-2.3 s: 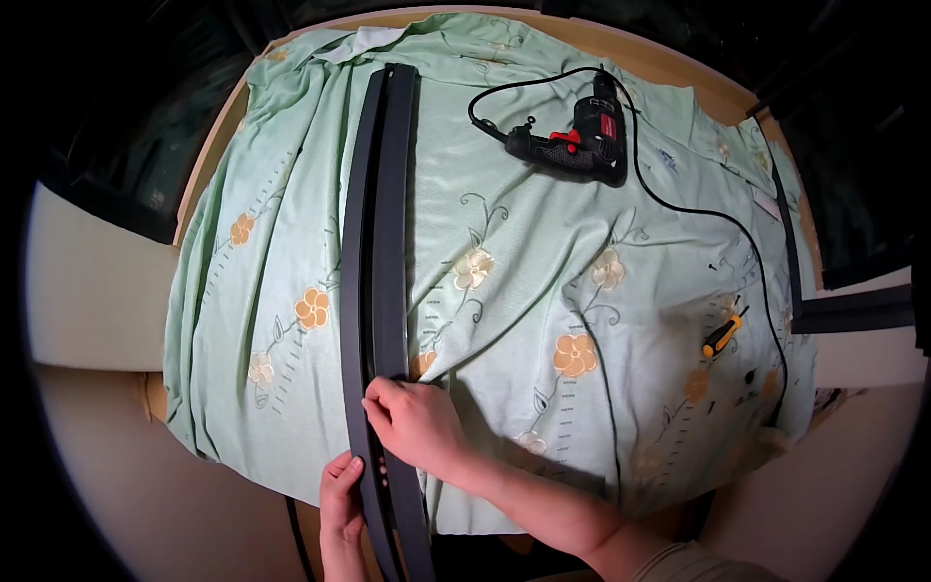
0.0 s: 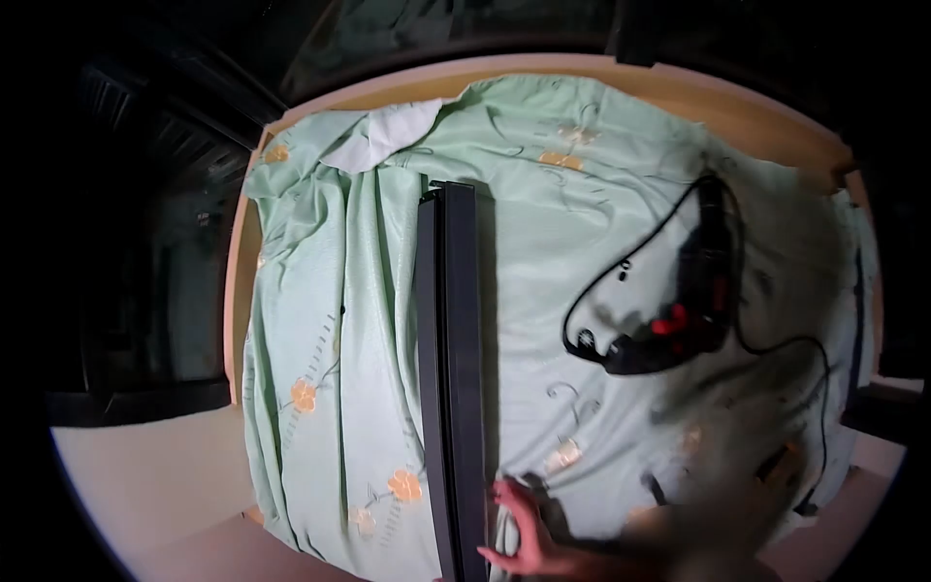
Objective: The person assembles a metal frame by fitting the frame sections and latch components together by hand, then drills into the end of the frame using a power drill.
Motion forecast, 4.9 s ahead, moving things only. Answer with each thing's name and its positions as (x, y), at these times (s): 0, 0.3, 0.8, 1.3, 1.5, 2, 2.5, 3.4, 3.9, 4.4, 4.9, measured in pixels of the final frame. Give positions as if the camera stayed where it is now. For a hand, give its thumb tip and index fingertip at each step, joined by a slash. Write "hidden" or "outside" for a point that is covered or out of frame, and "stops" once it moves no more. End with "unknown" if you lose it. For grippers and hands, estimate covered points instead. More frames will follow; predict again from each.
long dark gray metal screen frame: (457, 436) (484, 481) outside outside outside outside outside outside outside hidden hidden
left hand: outside/(437, 581) outside outside outside outside outside outside outside outside unknown
right hand: (479, 542)/(504, 493) (466, 560)/(471, 527) unknown

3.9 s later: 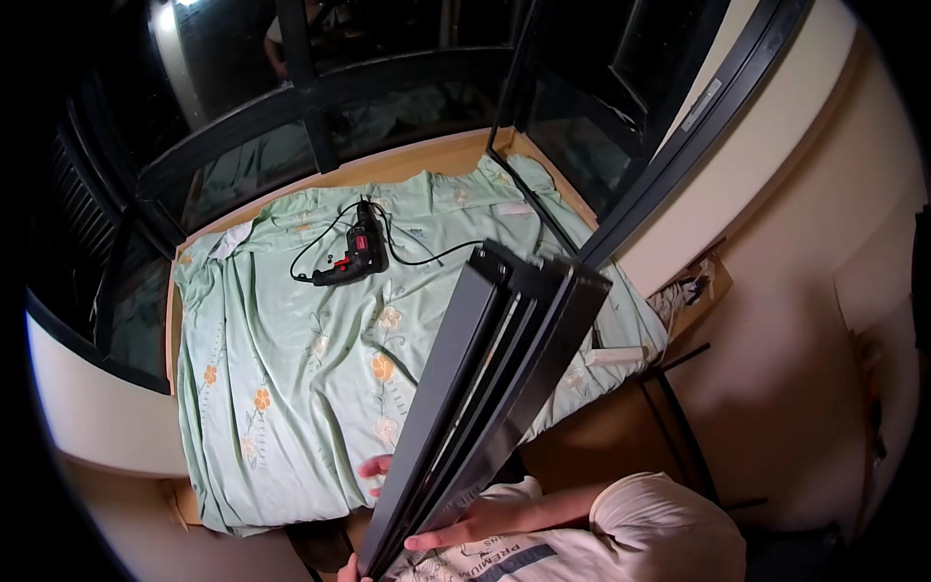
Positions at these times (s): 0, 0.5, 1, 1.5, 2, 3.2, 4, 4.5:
long dark gray metal screen frame: (458, 436) (446, 443) (489, 421) (486, 424) (494, 415) (509, 452) (393, 533) (376, 517)
left hand: (369, 575)/(360, 554) (375, 537)/(356, 514) (425, 437)/(397, 372) (391, 442)/(418, 340) (425, 469)/(400, 352) (468, 504)/(413, 439) (397, 527)/(338, 493) (410, 527)/(346, 511)
right hand: (407, 536)/(380, 503) (389, 539)/(370, 520) (393, 541)/(377, 512) (391, 528)/(379, 527) (397, 525)/(383, 519) (412, 541)/(397, 519) unknown

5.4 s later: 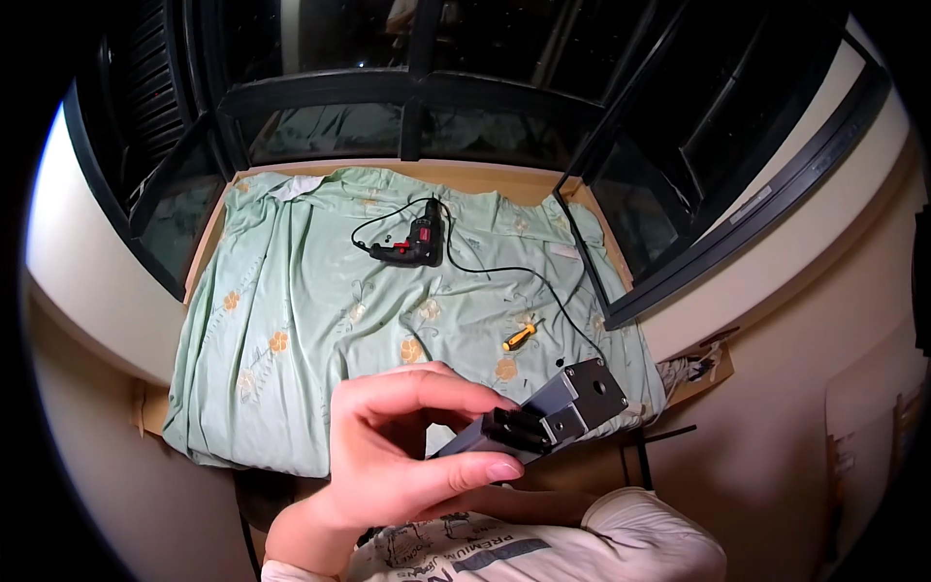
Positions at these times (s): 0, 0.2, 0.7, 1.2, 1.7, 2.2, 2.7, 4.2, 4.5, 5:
long dark gray metal screen frame: (521, 434) (515, 452) (471, 471) (457, 454) (481, 436) (478, 445) (479, 441) (488, 445) (477, 443) (452, 434)
left hand: (514, 469)/(498, 402) (487, 464)/(489, 389) (432, 451)/(451, 383) (418, 390)/(426, 328) (446, 401)/(387, 324) (410, 349)/(441, 303) (412, 355)/(446, 276) (410, 367)/(441, 319) (435, 393)/(415, 332) (357, 432)/(398, 375)

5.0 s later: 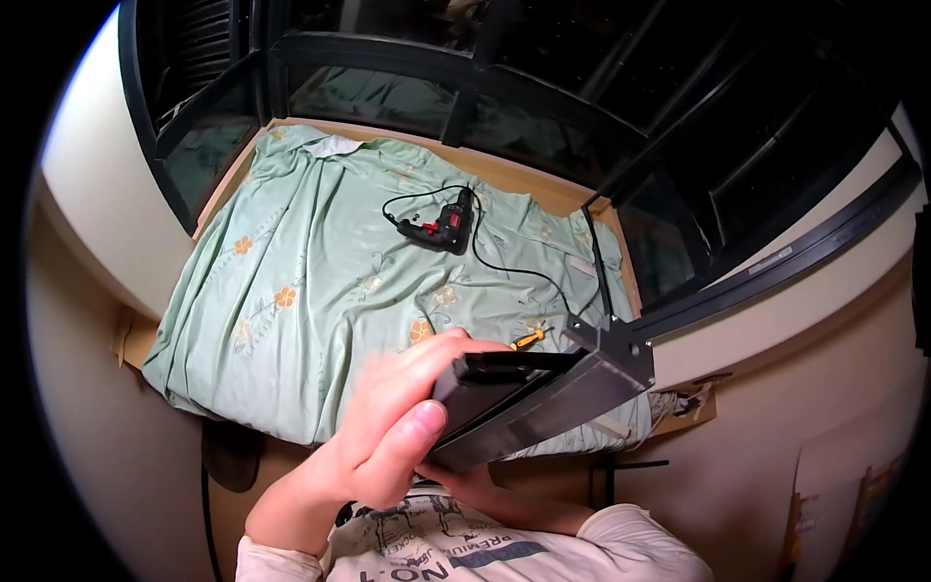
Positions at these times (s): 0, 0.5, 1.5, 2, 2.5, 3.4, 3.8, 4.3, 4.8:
long dark gray metal screen frame: (495, 422) (528, 430) (508, 426) (479, 431) (489, 429) (406, 475) (390, 460) (391, 447) (391, 446)
left hand: (447, 408)/(490, 352) (524, 510)/(514, 433) (541, 471)/(492, 482) (512, 474)/(481, 490) (447, 495)/(467, 485) (292, 493)/(282, 470) (277, 468)/(287, 464) (330, 470)/(339, 448) (359, 466)/(340, 448)
right hand: (411, 462)/(418, 437) (419, 473)/(394, 439) (417, 449)/(388, 435) (416, 439)/(386, 438) (442, 424)/(406, 443) (577, 365)/(583, 377) (619, 354)/(621, 363) (594, 375)/(595, 378) (597, 403)/(572, 407)

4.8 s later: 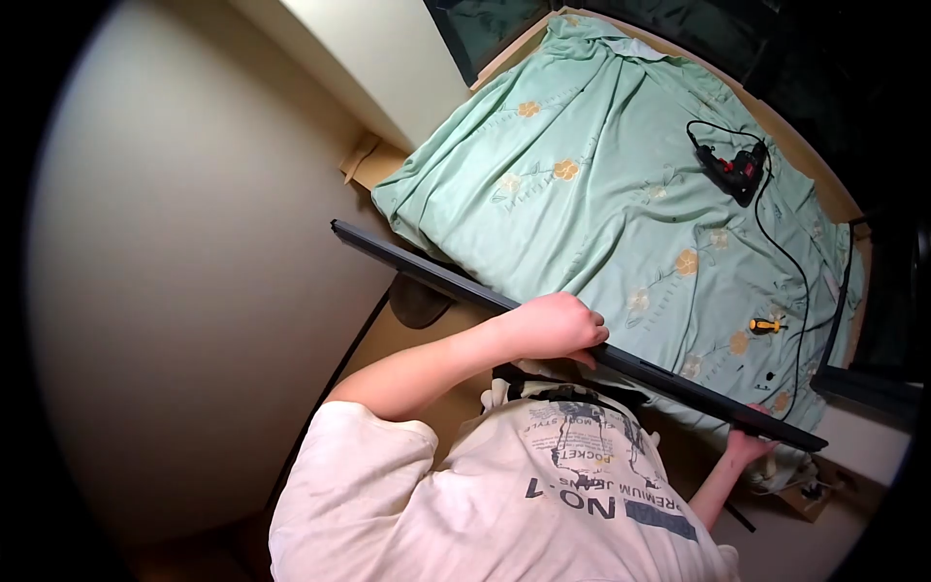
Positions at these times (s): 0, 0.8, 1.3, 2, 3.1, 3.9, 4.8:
long dark gray metal screen frame: (608, 356) (623, 345) (637, 328) (632, 328) stops
black and red corded power drill: (742, 175) (742, 175) (742, 175) (742, 175) (742, 175) (779, 215) (849, 504)
left hand: (588, 362)/(581, 336) (591, 310)/(579, 283) (582, 278)/(572, 252) (586, 283)/(598, 255) (637, 345)/(641, 305) (630, 346)/(631, 309) (724, 447)/(739, 417)
right hand: (785, 427)/(767, 416) (723, 430)/(701, 406) (714, 389)/(688, 381) (700, 416)/(685, 420) (730, 178)/(714, 171) (779, 224)/(771, 221) unknown

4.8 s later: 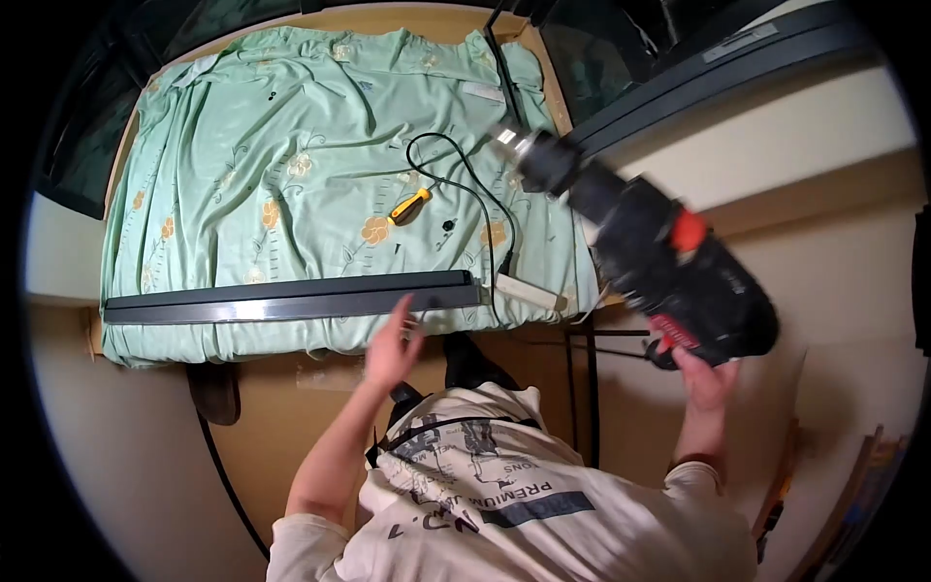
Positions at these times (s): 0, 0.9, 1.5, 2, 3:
long dark gray metal screen frame: (291, 298) (328, 317) (347, 332) (331, 340) (304, 338)
black and red corded power drill: (672, 269) (583, 293) (578, 307) (600, 309) (612, 299)
left hand: (421, 337)/(409, 298) (449, 267)/(445, 249) (441, 278)/(436, 263) (399, 318)/(406, 266) (393, 322)/(400, 291)
right hand: (676, 350)/(696, 290) (619, 306)/(617, 296) (607, 323)/(608, 302) (621, 331)/(627, 309) (639, 332)/(648, 303)

